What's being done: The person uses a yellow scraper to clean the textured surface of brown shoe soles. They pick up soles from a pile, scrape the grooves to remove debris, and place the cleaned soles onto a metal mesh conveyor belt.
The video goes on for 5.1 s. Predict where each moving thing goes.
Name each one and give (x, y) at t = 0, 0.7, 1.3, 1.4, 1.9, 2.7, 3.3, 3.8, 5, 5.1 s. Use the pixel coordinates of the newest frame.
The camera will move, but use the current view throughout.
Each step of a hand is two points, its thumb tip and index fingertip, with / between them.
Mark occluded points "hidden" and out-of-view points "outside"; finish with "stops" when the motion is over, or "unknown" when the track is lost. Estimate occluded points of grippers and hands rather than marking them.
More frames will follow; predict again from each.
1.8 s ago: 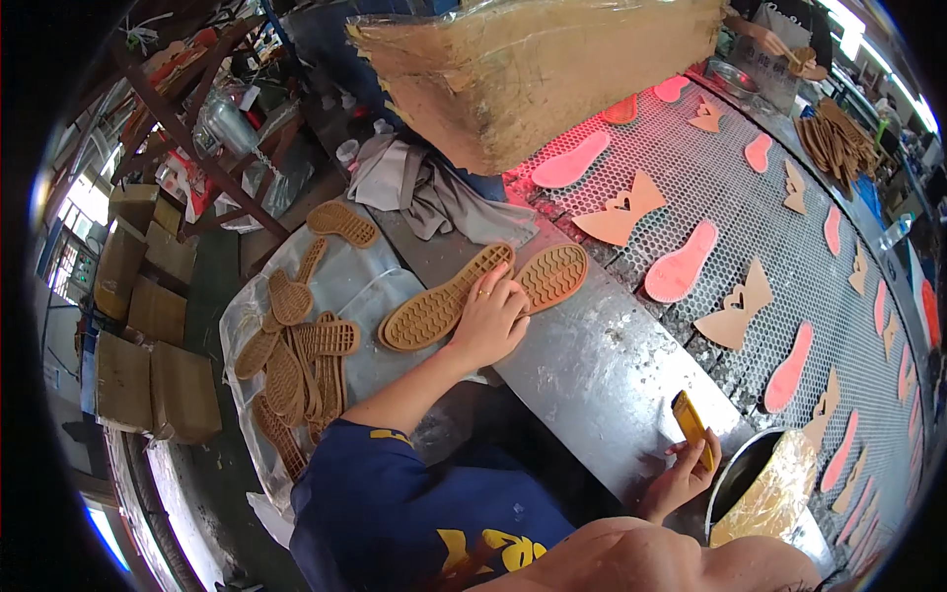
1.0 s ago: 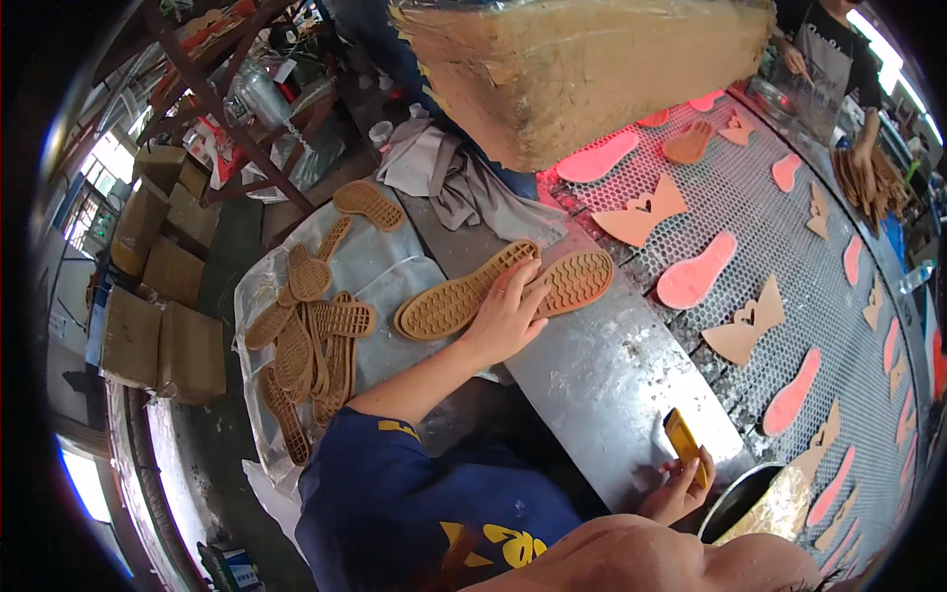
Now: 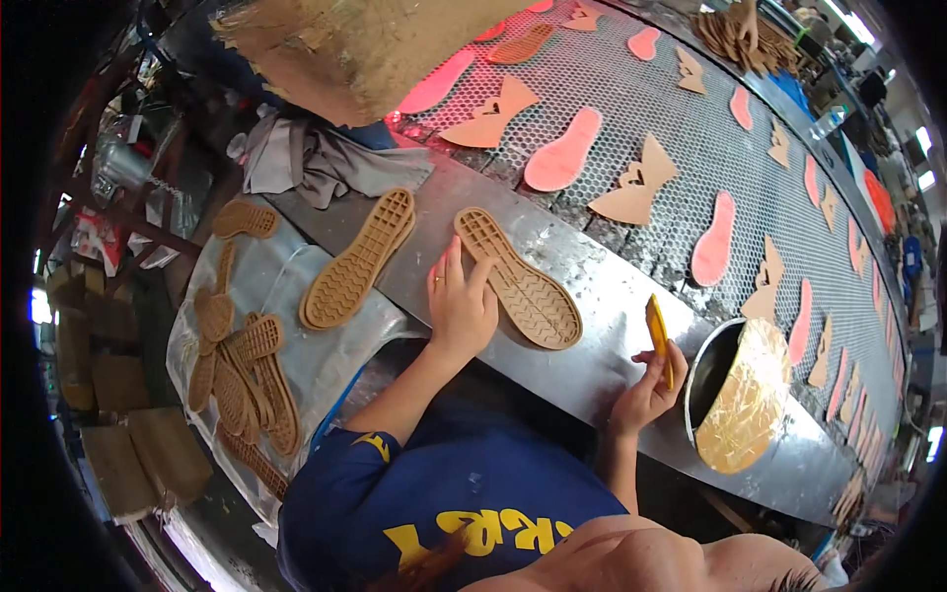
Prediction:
yellow scraper brush: (658, 339) (724, 402) (722, 399) (726, 402) (681, 351) (674, 357) (647, 368) (615, 413) (602, 427) (604, 425)
brown rubber shoe sole: (518, 280) (559, 293) (553, 308) (564, 316) (607, 356) (621, 373) (619, 376) (610, 368) stops
left hand: (495, 282)/(489, 250) (555, 321)/(560, 263) (534, 315)/(558, 290) (546, 330)/(570, 297) (585, 341)/(618, 366) (602, 359)/(623, 397) (595, 344)/(627, 378) (587, 330)/(623, 359) (582, 316)/(626, 354) (579, 315)/(624, 353)
right hand: (660, 358)/(667, 344) (728, 411)/(736, 403) (733, 406)/(738, 397) (741, 411)/(744, 403) (679, 392)/(688, 375) (672, 395)/(677, 382) (647, 404)/(654, 396) (605, 442)/(622, 434) (626, 440)/(624, 436) (630, 431)/(625, 428)

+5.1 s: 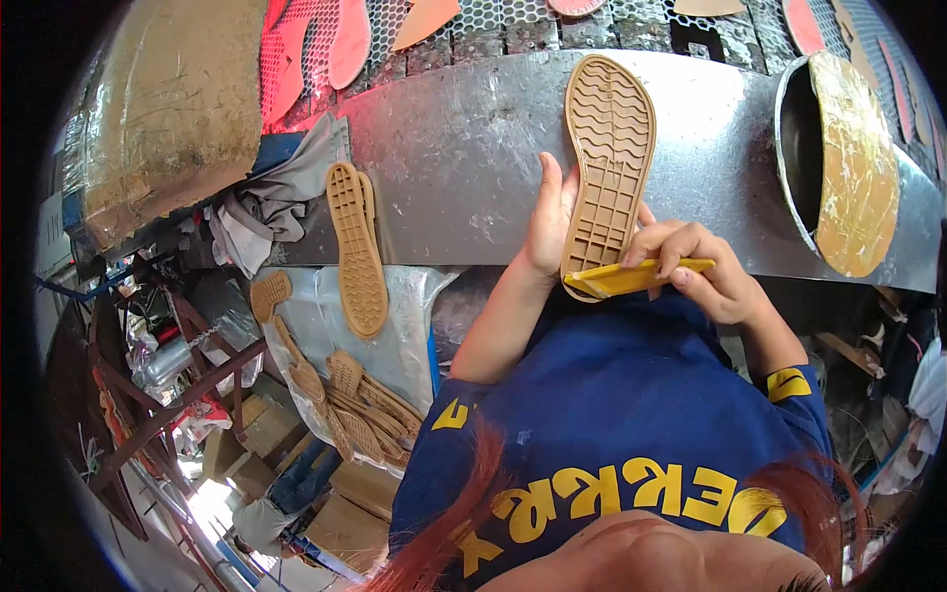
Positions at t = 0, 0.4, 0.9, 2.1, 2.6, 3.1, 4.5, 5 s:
yellow scraper brush: (629, 277) (659, 240) (612, 283) (628, 254) (771, 168) (803, 174) (631, 257) (661, 231)
brown rubber shoe sole: (607, 181) (605, 179) (604, 177) (611, 181) (612, 187) (578, 212) (605, 240) (595, 244)
left hand: (530, 151)/(627, 153) (529, 150)/(632, 159) (527, 149)/(637, 168) (536, 150)/(640, 157) (561, 161)/(647, 183) (628, 243)/(585, 147) (659, 251)/(613, 175) (655, 242)/(603, 175)
right hand: (669, 270)/(662, 268) (715, 245)/(701, 231) (624, 359)/(636, 316) (654, 220)/(652, 217) (829, 187)/(830, 172) (823, 193)/(828, 179) (625, 324)/(648, 282) (651, 275)/(678, 248)

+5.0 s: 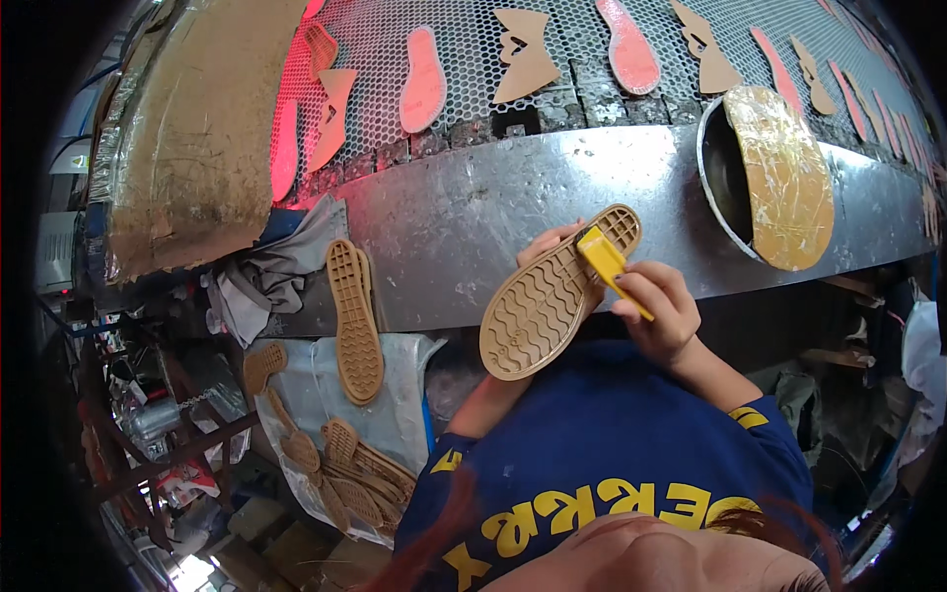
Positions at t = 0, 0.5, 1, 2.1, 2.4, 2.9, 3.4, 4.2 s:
yellow scraper brush: (608, 266) (540, 303) (506, 330) (524, 334) (584, 253) (761, 190) (745, 198) (612, 171)
brown rubber shoe sole: (558, 290) (552, 279) (551, 276) (548, 275) (549, 286) (535, 259) (543, 256) (550, 261)
left hand: (608, 281)/(558, 232) (603, 275)/(556, 230) (602, 270)/(563, 227) (591, 275)/(551, 225) (602, 283)/(564, 224) (490, 248)/(559, 218) (505, 236)/(571, 221) (520, 230)/(584, 228)
right hand: (607, 303)/(625, 277) (550, 359)/(562, 326) (528, 396)/(530, 356) (570, 331)/(550, 323) (663, 242)/(609, 227) (772, 197)/(777, 182) (759, 201)/(758, 187) (616, 170)/(611, 160)

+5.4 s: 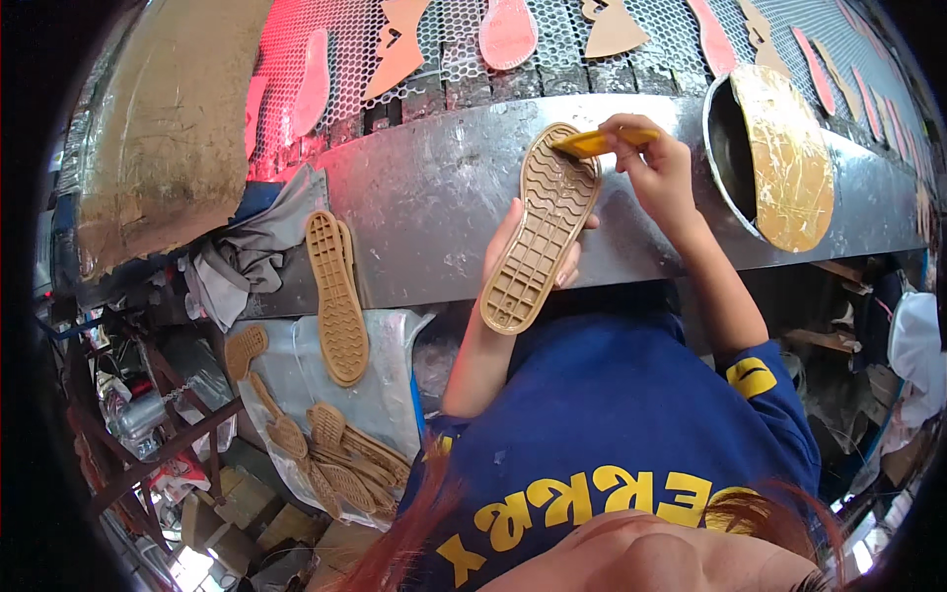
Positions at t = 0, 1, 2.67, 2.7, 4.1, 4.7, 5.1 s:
yellow scraper brush: (599, 142) (546, 322) (637, 174) (639, 172) (679, 158) (691, 163) (680, 163)
brown rubber shoe sole: (542, 228) (537, 230) (551, 248) (553, 248) outside stops
brown rubber shoe sole: (337, 297) (337, 297) (337, 297) (337, 297) (337, 297) (336, 298) (352, 265)
left hand: (512, 198)/(582, 197) (515, 190)/(578, 182) (493, 237)/(572, 222) (494, 238)/(573, 224) outside (358, 274)/(307, 284) (382, 250)/(337, 225)
right hand: (613, 146)/(602, 126) (580, 328)/(558, 325) (602, 176)/(587, 127) (602, 174)/(587, 126) (691, 108)/(663, 102) (719, 158)/(679, 119) (725, 154)/(673, 129)

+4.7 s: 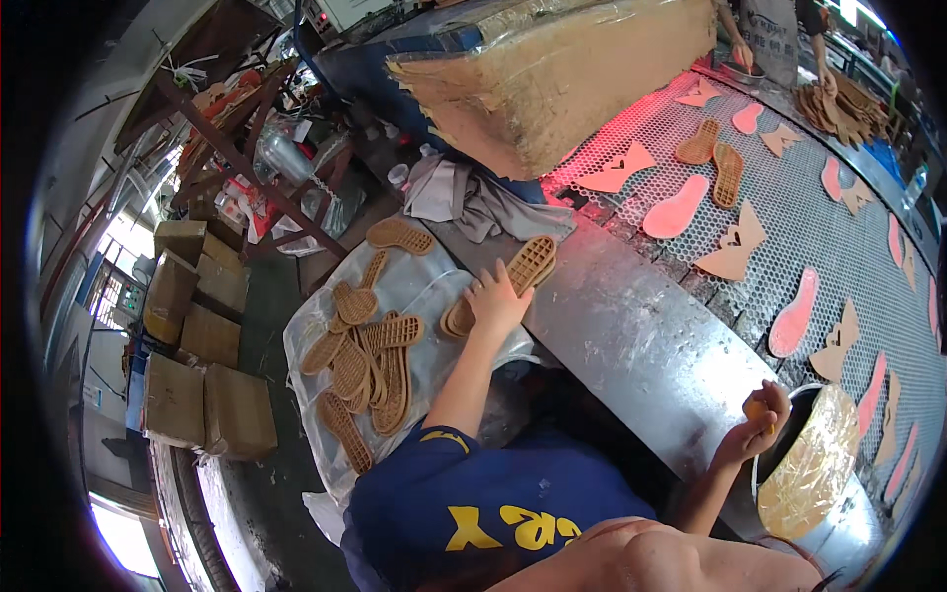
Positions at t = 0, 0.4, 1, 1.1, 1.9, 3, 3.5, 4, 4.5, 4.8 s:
yellow scraper brush: (758, 411) (752, 409) (768, 391) (777, 388) (791, 456) (752, 377) (740, 371) (695, 397) (656, 431) (647, 437)
brown rubber shoe sole: (502, 286) (552, 282) (643, 318) (647, 317) (684, 366) (698, 392) (698, 395) (695, 389) stops
left hand: (526, 292)/(495, 259) (567, 295)/(569, 256) (645, 362)/(628, 303) (646, 366)/(628, 301) (650, 385)/(680, 353) (665, 376)/(694, 377) (668, 377)/(698, 379) (663, 362)/(697, 375) (657, 351)/(697, 379) (658, 347)/(698, 373)
right hand: (774, 417)/(773, 383) (779, 417)/(765, 389) (777, 400)/(778, 389) (779, 405)/(783, 397) (800, 459)/(804, 457) (723, 406)/(747, 392) (711, 403)/(734, 390) (677, 433)/(696, 422) (637, 469)/(660, 454) (633, 477)/(654, 461)

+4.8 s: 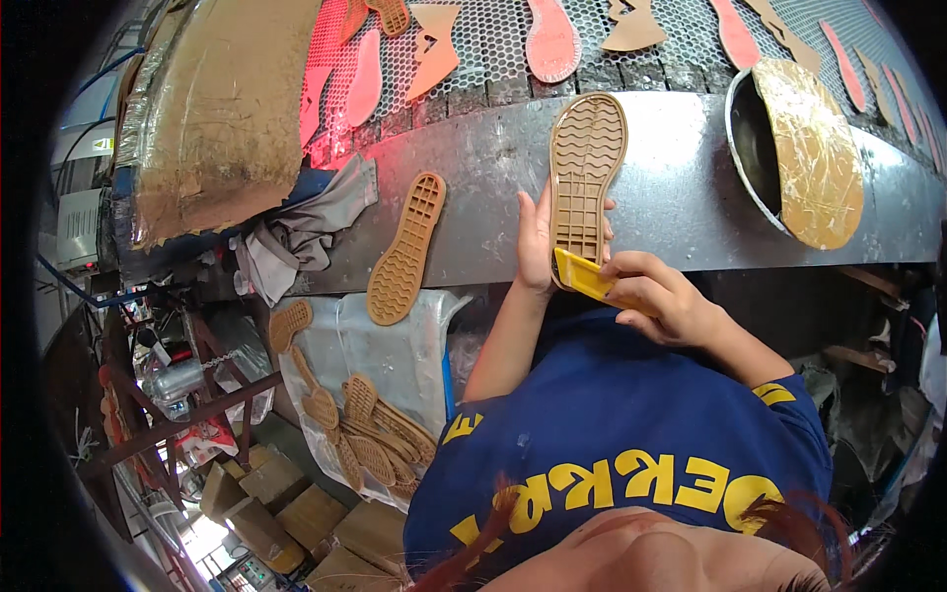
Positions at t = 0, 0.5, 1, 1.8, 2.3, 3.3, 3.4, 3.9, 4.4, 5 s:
yellow scraper brush: (587, 277) (596, 277) (776, 167) (751, 162) (647, 210) (688, 193) (697, 203) (671, 218) (642, 235) (616, 248)
brown rubber shoe sole: (583, 191) (583, 190) (535, 175) (557, 231) (571, 238) (593, 232) (598, 230) (618, 232) (622, 228) (629, 223)
left hand: (514, 188)/(579, 167) (511, 190)/(584, 172) (533, 203)/(547, 164) (615, 235)/(564, 187) (630, 241)/(588, 193) (650, 232)/(614, 189) (653, 232)/(616, 189) (677, 239)/(638, 190) (678, 222)/(642, 183) (680, 220)/(641, 174)
right hand: (615, 319)/(616, 292) (633, 280)/(622, 280) (799, 193)/(799, 170) (786, 188)/(769, 176) (662, 255)/(666, 228) (693, 218)/(704, 208) (700, 229)/(713, 217) (673, 264)/(688, 235) (652, 289)/(666, 256) (626, 318)/(638, 275)

